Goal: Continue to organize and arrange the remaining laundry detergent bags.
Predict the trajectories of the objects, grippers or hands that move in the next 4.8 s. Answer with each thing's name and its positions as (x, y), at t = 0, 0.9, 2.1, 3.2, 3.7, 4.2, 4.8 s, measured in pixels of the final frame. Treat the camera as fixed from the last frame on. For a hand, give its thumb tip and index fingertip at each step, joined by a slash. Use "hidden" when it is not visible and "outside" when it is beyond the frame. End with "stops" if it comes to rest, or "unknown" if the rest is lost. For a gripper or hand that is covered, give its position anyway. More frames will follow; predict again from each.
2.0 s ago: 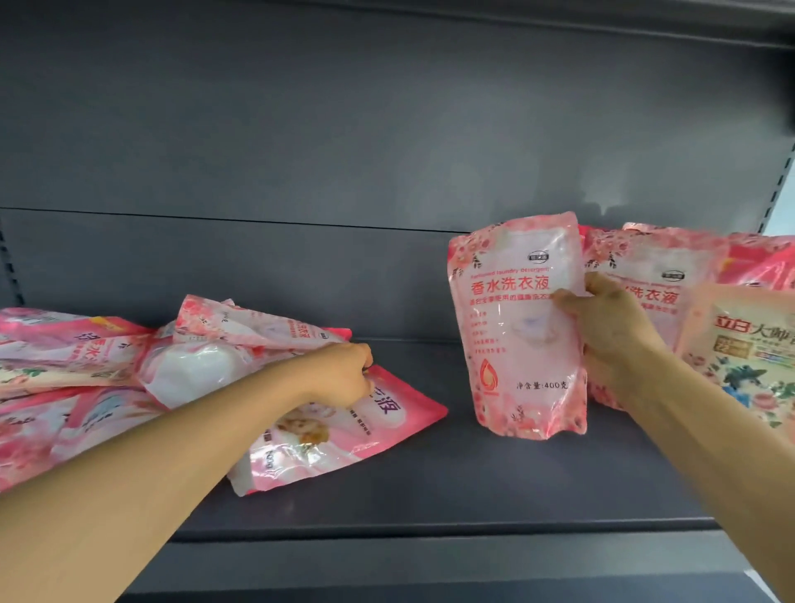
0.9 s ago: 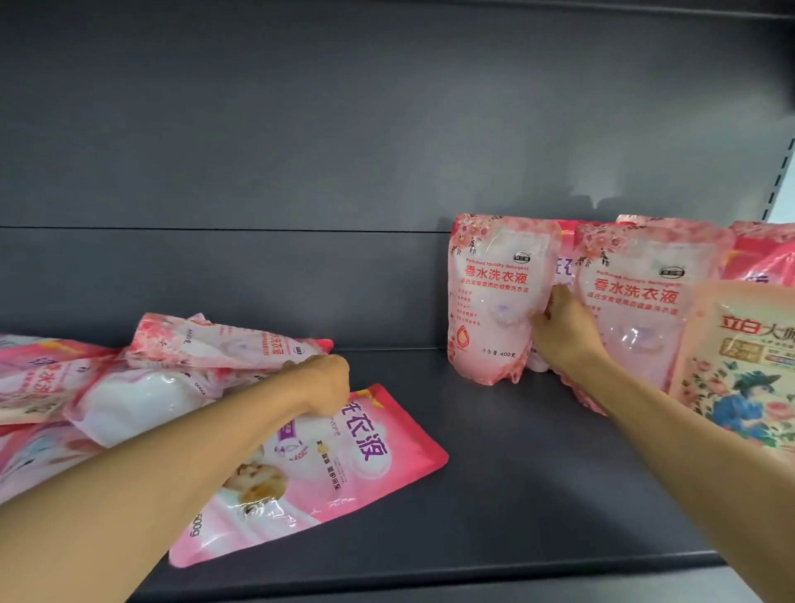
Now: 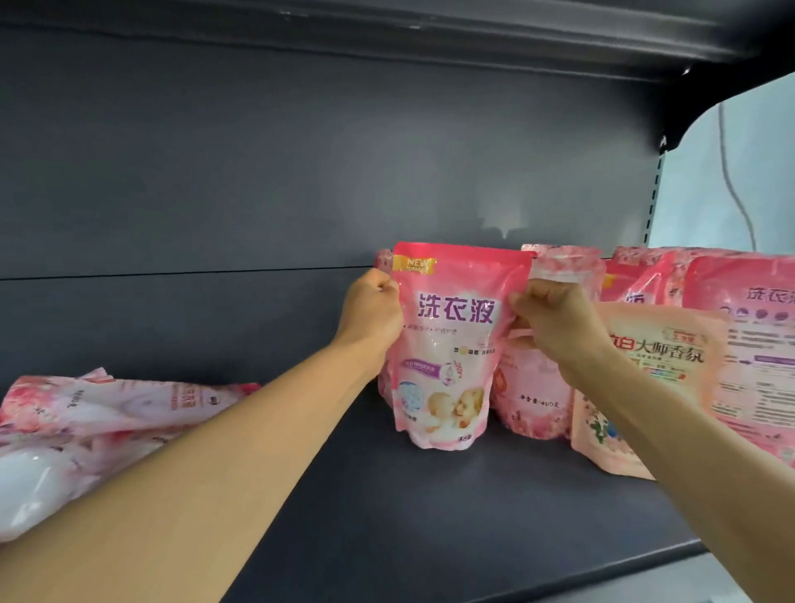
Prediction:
bright pink baby-print detergent pouch: (450, 342) (476, 336) stops
pale pink floral detergent pouch: (124, 404) (124, 404) (182, 377) (277, 348) (349, 356) (596, 376) (611, 388)
bright pink baby-print detergent pouch: (56, 472) (56, 472) (56, 472) (92, 454) (102, 405) (387, 375) (492, 371)
left hand: (386, 278)/(403, 292) (366, 372)/(367, 333) (67, 398)/(114, 371) (63, 383)/(62, 382) (100, 269)/(115, 299) (346, 263)/(360, 286) (461, 308)/(457, 306)
right hand: (508, 296)/(503, 318) (431, 371)/(424, 316) (250, 349)/(245, 342) (259, 312)/(253, 310) (352, 283)/(343, 294) (628, 285)/(606, 298) (638, 328)/(625, 360)

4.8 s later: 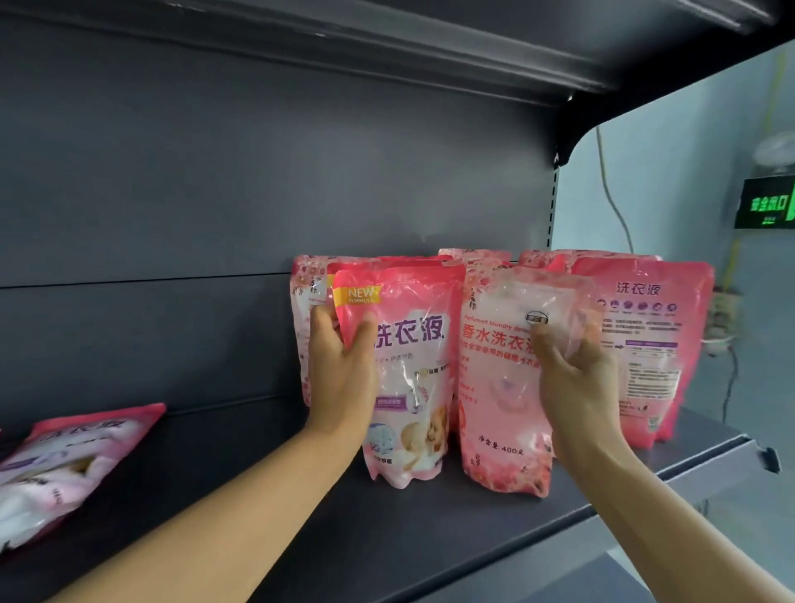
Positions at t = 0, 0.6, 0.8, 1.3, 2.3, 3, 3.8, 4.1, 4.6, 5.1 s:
bright pink baby-print detergent pouch: (75, 466) (75, 466) (75, 466) (75, 466) (107, 471) (113, 478) (261, 438) (269, 454) (248, 351) (263, 347)
bright pink baby-print detergent pouch: outside outside outside outside outside outside (127, 441) (131, 465) (109, 478) (112, 483)
left hand: (372, 311)/(368, 309) (421, 452)/(380, 395) (381, 457)/(352, 397) (95, 485)/(105, 426) outside outside outside/(2, 489) (27, 509)/(13, 503) outside/(17, 441) outside
right hand: (528, 321)/(521, 352) (502, 412)/(551, 363) (479, 432)/(529, 349) (266, 432)/(287, 348) (121, 423)/(122, 434) (140, 417)/(117, 427) (279, 359)/(261, 359) (244, 375)/(248, 374) (253, 285)/(240, 281) (276, 339)/(271, 330)

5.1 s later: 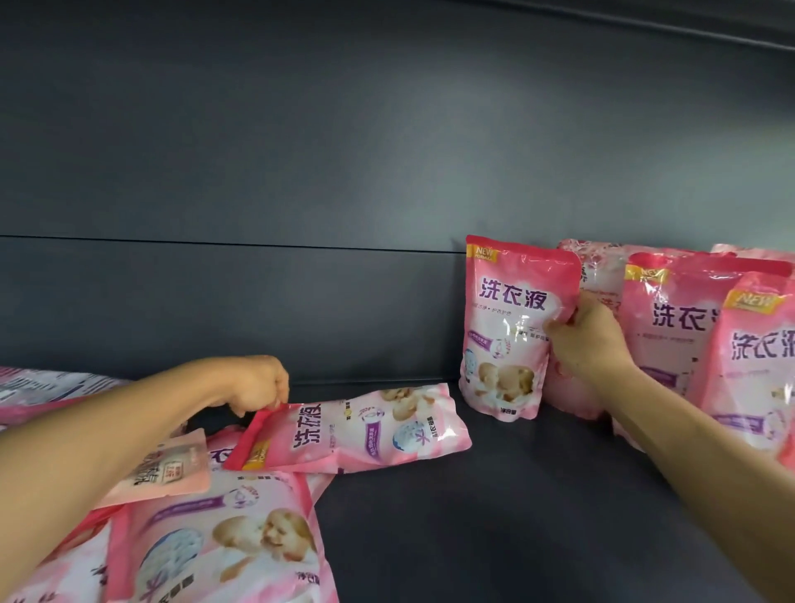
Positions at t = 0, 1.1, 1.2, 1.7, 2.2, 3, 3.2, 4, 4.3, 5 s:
bright pink baby-print detergent pouch: (513, 329) (491, 315) stops
bright pink baby-print detergent pouch: (354, 430) (516, 356) (539, 357) (563, 354) (575, 342) stops
small peach detergent pouch: (161, 470) hidden hidden hidden hidden (108, 483) (119, 483) (71, 395) (207, 358) (576, 388)
bright pink baby-print detergent pouch: (217, 535) (217, 535) (217, 535) (217, 535) (217, 535) (272, 527) (286, 525) (285, 512) (391, 452) (748, 417)
left hand: (271, 402)/(285, 408) (549, 250)/(552, 231) (529, 272)/(529, 229) (538, 356)/(520, 305) (446, 405)/(447, 362) (52, 499)/(80, 451) (69, 532)/(120, 478) (57, 326)/outside (170, 287)/(185, 336) (533, 347)/(562, 338)
right hand: (549, 325)/(543, 315) (558, 300)/(555, 332) (589, 306)/(580, 335) (604, 364)/(612, 348) (560, 451)/(560, 389) (290, 452)/(279, 482) (280, 448)/(286, 473) (276, 415)/(260, 427) (400, 346)/(394, 349) outside

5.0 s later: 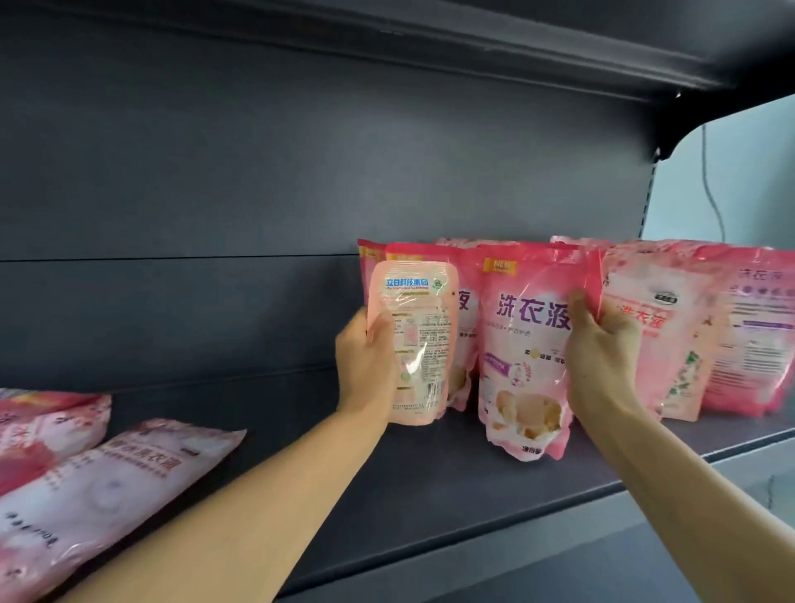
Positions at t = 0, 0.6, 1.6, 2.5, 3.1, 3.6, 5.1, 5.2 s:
small peach detergent pouch: (414, 342) (450, 372) (390, 387) stops
bright pink baby-print detergent pouch: (532, 351) (560, 356) (333, 339) stops
pale pink floral detergent pouch: (106, 497) (106, 497) (106, 497) (156, 489) (186, 439) (256, 337) (200, 335) (200, 335)
bright pink baby-print detergent pouch: (31, 466) (31, 466) (31, 466) outside outside outside (317, 356) (312, 359)
left hand: (385, 316)/(405, 308) (432, 375)/(442, 353) outside outside (18, 468)/(23, 474) (18, 356)/outside (238, 313)/(250, 302) (200, 343)/(211, 317)
right hand: (577, 289)/(563, 309) (558, 341)/(583, 307) (186, 433)/(232, 411) (209, 414)/(212, 418) (260, 354)/(247, 346) (324, 262)/(302, 263) (348, 263)/(344, 220) (303, 265)/(304, 213)

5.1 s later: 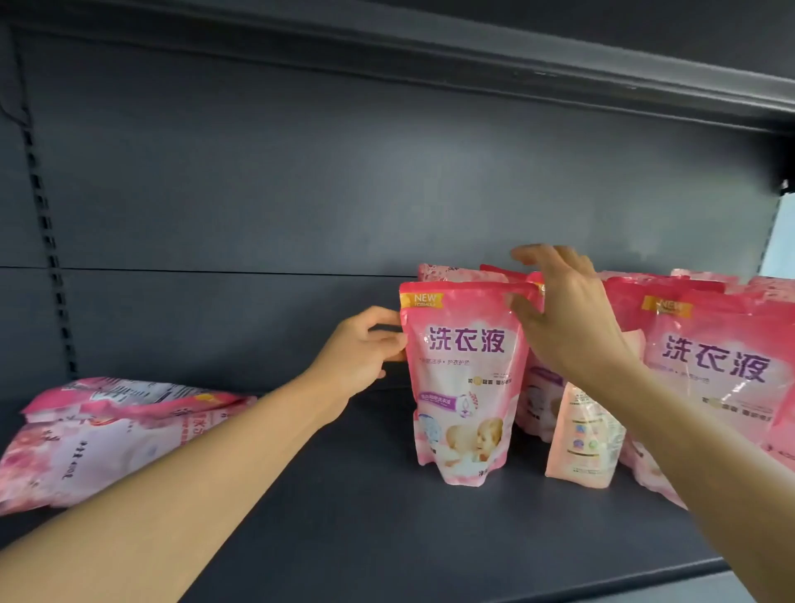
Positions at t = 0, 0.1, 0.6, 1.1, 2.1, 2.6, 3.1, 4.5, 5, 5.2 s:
bright pink baby-print detergent pouch: (130, 397) (130, 397) (130, 397) (152, 376) (338, 351) (346, 339) stops
pale pink floral detergent pouch: (106, 454) (106, 454) (106, 454) (13, 451) (17, 436) (13, 374) (234, 378) (309, 396) (297, 404) (272, 394)
left hand: (403, 334)/(411, 324) (370, 360)/(376, 336) (141, 449)/(146, 395) (144, 427)/(142, 369) (184, 410)/(185, 420) (97, 298)/(117, 312) (227, 288)/(247, 300) (323, 491)/(317, 413) (329, 506)/(308, 408) (269, 517)/(295, 439)
right hand: (516, 293)/(511, 252) (488, 295)/(491, 246) (247, 428)/(259, 381) (221, 344)/(226, 355) (330, 263)/(324, 267) (311, 269)/(297, 236) (348, 288)/(346, 288) (386, 502)/(338, 452) (359, 456)/(334, 406) (315, 486)/(303, 436)

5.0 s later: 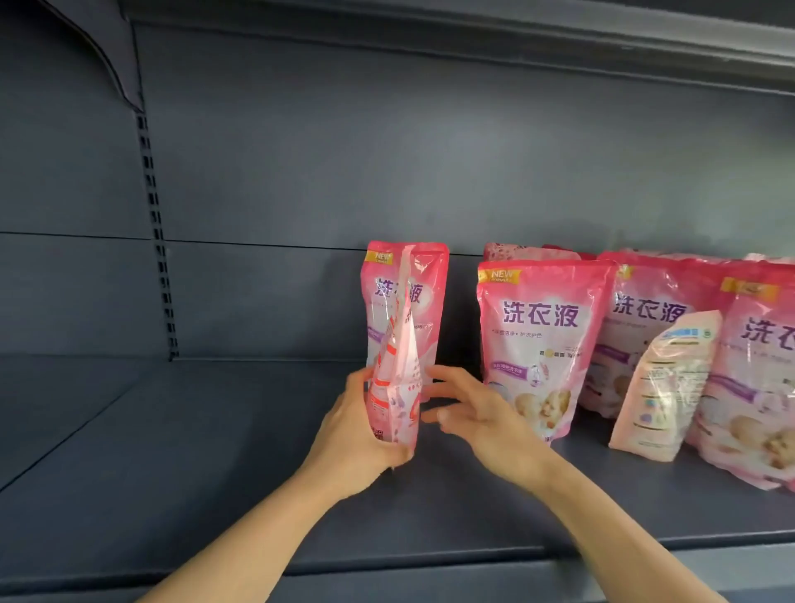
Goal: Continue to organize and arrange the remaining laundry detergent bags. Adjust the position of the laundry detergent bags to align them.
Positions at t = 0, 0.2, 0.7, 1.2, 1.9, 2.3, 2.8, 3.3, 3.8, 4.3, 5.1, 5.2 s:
bright pink baby-print detergent pouch: (540, 348) (540, 348) (540, 348) (540, 348) (540, 348) (540, 348) (540, 348) (540, 348) (534, 353) (558, 358) (626, 363) (622, 360)
bright pink baby-print detergent pouch: (416, 298) (416, 298) (416, 298) (416, 298) (416, 298) (416, 298) (416, 298) (416, 298) (409, 324) (414, 323) (434, 323) (433, 323)
pale pink floral detergent pouch: (397, 361) (368, 351) (357, 342) (291, 324) (225, 305) stops
left hand: (414, 454)/(390, 369) (361, 459)/(378, 396) (403, 440)/(323, 359) (304, 402)/(253, 359) (216, 363)/(190, 323) (216, 361)/(192, 327) (204, 354)/(171, 297) (392, 384)/(352, 319) (426, 388)/(389, 344) (432, 385)/(393, 345) (454, 387)/(412, 346) (455, 386)/(412, 345)
right hand: (439, 413)/(417, 368) (405, 434)/(391, 392) (394, 334)/(381, 336) (326, 292)/(316, 308) (254, 279)/(249, 302) (265, 299)/(259, 313) (287, 315)/(304, 285) (442, 362)/(460, 320) (506, 400)/(579, 353) (543, 388)/(588, 386) (595, 394)/(660, 395) (584, 395)/(687, 367)

